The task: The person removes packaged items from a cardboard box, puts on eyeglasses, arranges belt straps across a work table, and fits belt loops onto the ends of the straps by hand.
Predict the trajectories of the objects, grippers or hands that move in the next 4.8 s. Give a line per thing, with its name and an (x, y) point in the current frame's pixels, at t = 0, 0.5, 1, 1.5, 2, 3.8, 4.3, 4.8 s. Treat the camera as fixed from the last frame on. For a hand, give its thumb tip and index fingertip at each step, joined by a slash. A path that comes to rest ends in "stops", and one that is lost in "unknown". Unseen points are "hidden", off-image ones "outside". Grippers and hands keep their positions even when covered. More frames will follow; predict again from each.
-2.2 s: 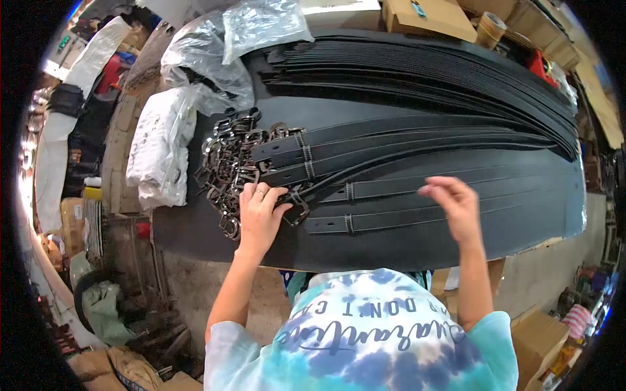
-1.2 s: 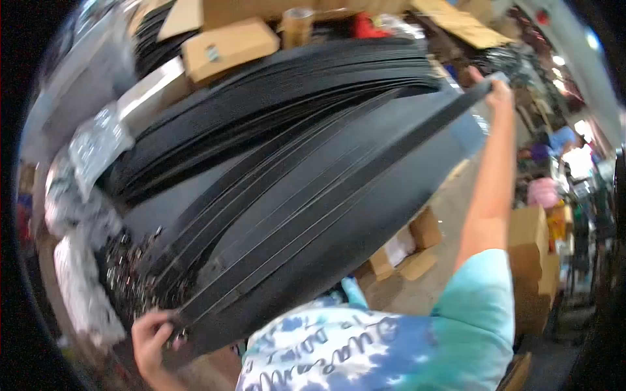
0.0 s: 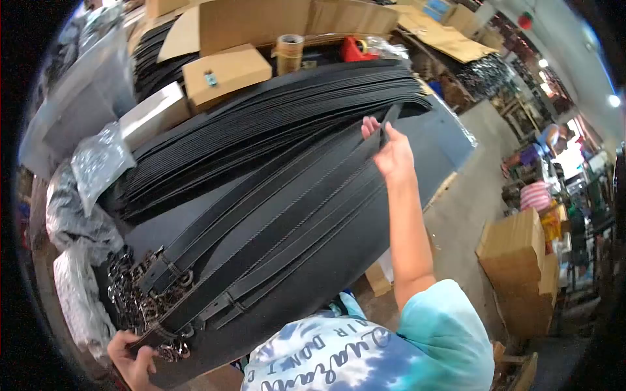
black belt strap with loops: (279, 230) (321, 184) (324, 209) (310, 229) stops
black belt strap with loops: (259, 194) (259, 194) (259, 194) (256, 197) (258, 190) (322, 205) (298, 215) (299, 214)
left hand: (143, 344)/(133, 337) (124, 334)/(120, 327) (198, 292)/(198, 283) (170, 289)/(153, 273) (158, 277)/(145, 271) (177, 301)/(171, 300) (197, 277)/(189, 269) (160, 213)/(156, 203)
right hand: (388, 121)/(374, 121) (474, 78)/(464, 75) (450, 106)/(453, 105) (304, 221)/(296, 208) (267, 276)/(258, 269) (463, 76)/(468, 77) (408, 162)/(421, 155) (405, 178)/(411, 173)

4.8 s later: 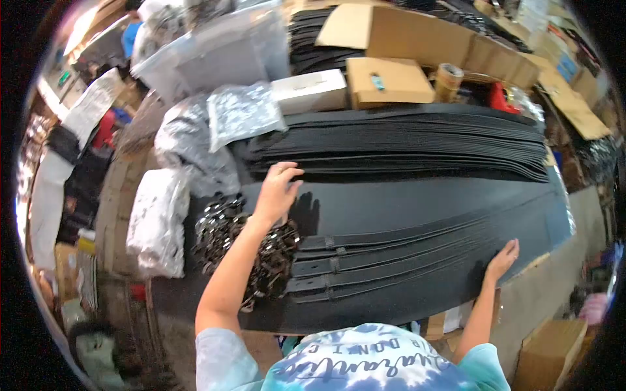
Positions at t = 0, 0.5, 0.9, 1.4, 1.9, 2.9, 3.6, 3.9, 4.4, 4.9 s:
bundle of black belt straps: (406, 162) (406, 162) (406, 162) (406, 162) (406, 162) (406, 162) (409, 159) (421, 156) (411, 169) (415, 181)
left hand: (299, 183)/(300, 173) (293, 180)/(287, 171) (312, 169)/(311, 151) (315, 166)/(308, 127) (312, 155)/(313, 123) (318, 156)/(330, 134) (322, 158)/(327, 141) (325, 155)/(329, 141) (318, 186)/(346, 162) (314, 211)/(331, 180)
right hand: (511, 241)/(516, 239) (513, 242)/(504, 240) (512, 243)/(504, 241) (512, 242)/(503, 240) (512, 242)/(502, 241) (508, 241)/(501, 241) (500, 241)/(501, 241) (497, 233)/(499, 229) (468, 159)/(452, 163) (515, 159)/(514, 174)

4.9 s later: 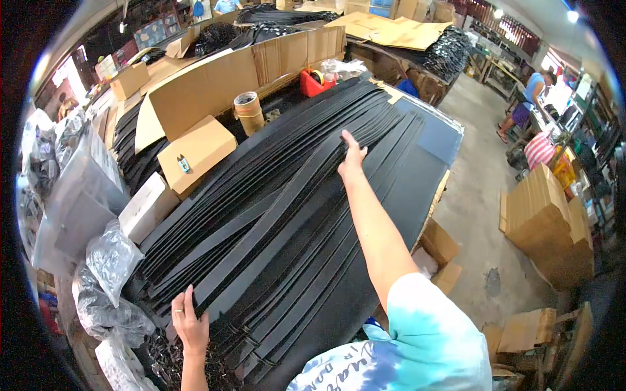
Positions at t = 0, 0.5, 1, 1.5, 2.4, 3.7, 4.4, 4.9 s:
bundle of black belt straps: (284, 210) (287, 218) (300, 221) (296, 218) (293, 219) (287, 223) (281, 227) (285, 231)
small black belt loop: hidden hidden hidden hidden (153, 350) (154, 355) (162, 346) (172, 356)
left hand: (201, 314)/(187, 287) (183, 323)/(167, 303) (226, 286)/(215, 266) (223, 288)/(212, 273) (165, 329)/(158, 333) (176, 336)/(171, 323) (194, 321)/(182, 307) (156, 329)/(152, 324)
right hand: (344, 132)/(357, 141) (387, 87)/(376, 88) (412, 84)/(427, 92) (245, 287)/(211, 270) (220, 307)/(209, 297) (211, 298)/(204, 284) (216, 300)/(204, 285) (213, 306)/(202, 289)

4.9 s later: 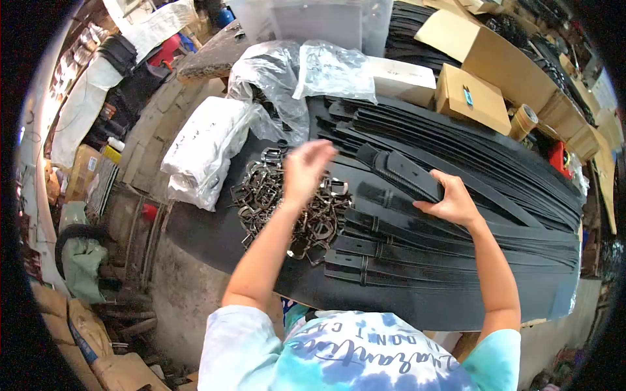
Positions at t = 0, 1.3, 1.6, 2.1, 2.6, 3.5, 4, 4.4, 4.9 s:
bundle of black belt straps: (454, 215) (454, 215) (459, 212) (459, 208) (459, 211) (460, 212) (464, 213) (471, 207) (461, 214)
small black belt loop: hidden (278, 152) (344, 180) (354, 177) (388, 197) (389, 211) (389, 211) (389, 211) hidden
small black belt loop: hidden hidden hidden hidden (324, 165) (314, 155) (353, 180) (359, 187) (388, 208)
left hand: (332, 153)/(329, 145) (285, 154)/(284, 148) (335, 174)/(345, 167) (367, 183)/(362, 171) (400, 198)/(394, 187) (316, 160)/(321, 149) (343, 174)/(354, 177) (357, 190)/(357, 166) (330, 159)/(332, 153)
right hand: (417, 205)/(424, 186) (419, 208)/(425, 190) (421, 206)/(427, 189) (422, 208)/(430, 192) (422, 210)/(427, 193) (421, 211)/(423, 188) (424, 206)/(428, 190) (434, 212)/(430, 193) (424, 216)/(427, 198)

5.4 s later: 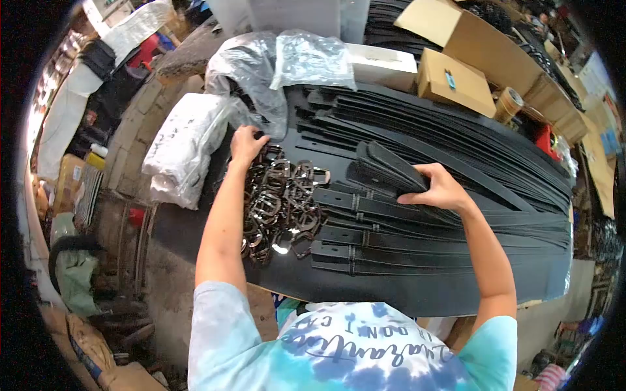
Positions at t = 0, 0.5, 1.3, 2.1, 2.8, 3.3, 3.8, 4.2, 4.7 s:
bundle of black belt straps: (444, 198) (448, 202) (452, 209) (464, 219) (447, 209) (521, 218) (514, 229) (459, 251) (439, 250)
small black belt loop: (258, 135) (336, 185) (341, 198) (370, 215) hidden hidden hidden hidden hidden
left hand: (267, 136)/(254, 131) (320, 177)/(328, 171) (341, 193)/(333, 166) (366, 212)/(362, 200) (374, 209)/(371, 120) (436, 183)/(449, 159) (331, 207)/(361, 174) (340, 263)/(351, 228) (373, 248)/(385, 223)
right hand: (401, 201)/(402, 185) (405, 206)/(409, 190) (404, 216)/(412, 200) (400, 227)/(407, 204) (393, 221)/(395, 194) (500, 244)/(505, 234) (561, 219)/(558, 217) (583, 209)/(581, 201) (496, 231)/(514, 203)

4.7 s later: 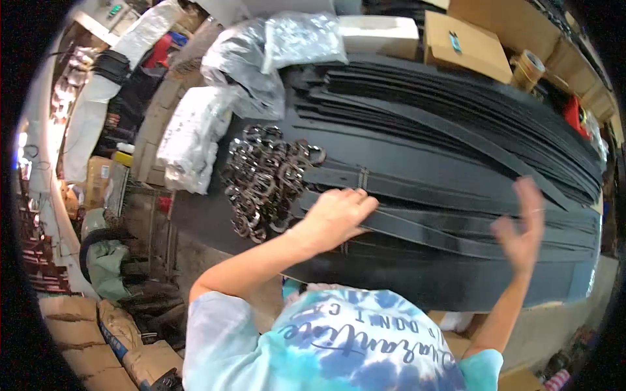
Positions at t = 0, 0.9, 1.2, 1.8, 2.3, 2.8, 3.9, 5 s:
bundle of black belt straps: (435, 238) (416, 241) (413, 236) (413, 240) (417, 232) (421, 225) (424, 221) (406, 233)
small black belt loop: hidden hidden hidden hidden (249, 98) (253, 128) (368, 214) hidden
left hand: (361, 230)/(372, 204) (268, 71)/(248, 64) (269, 78)/(258, 72) (279, 95)/(263, 82) (250, 103)/(251, 93) (241, 133)/(250, 120) (357, 206)/(359, 195) (242, 106)/(237, 105)
right hand: (508, 220)/(531, 186) (373, 245)/(369, 222) (369, 242)/(363, 217) (374, 241)/(365, 215) (365, 232)/(364, 204) (370, 229)/(377, 202) (378, 218)/(386, 197) (357, 235)/(361, 209)

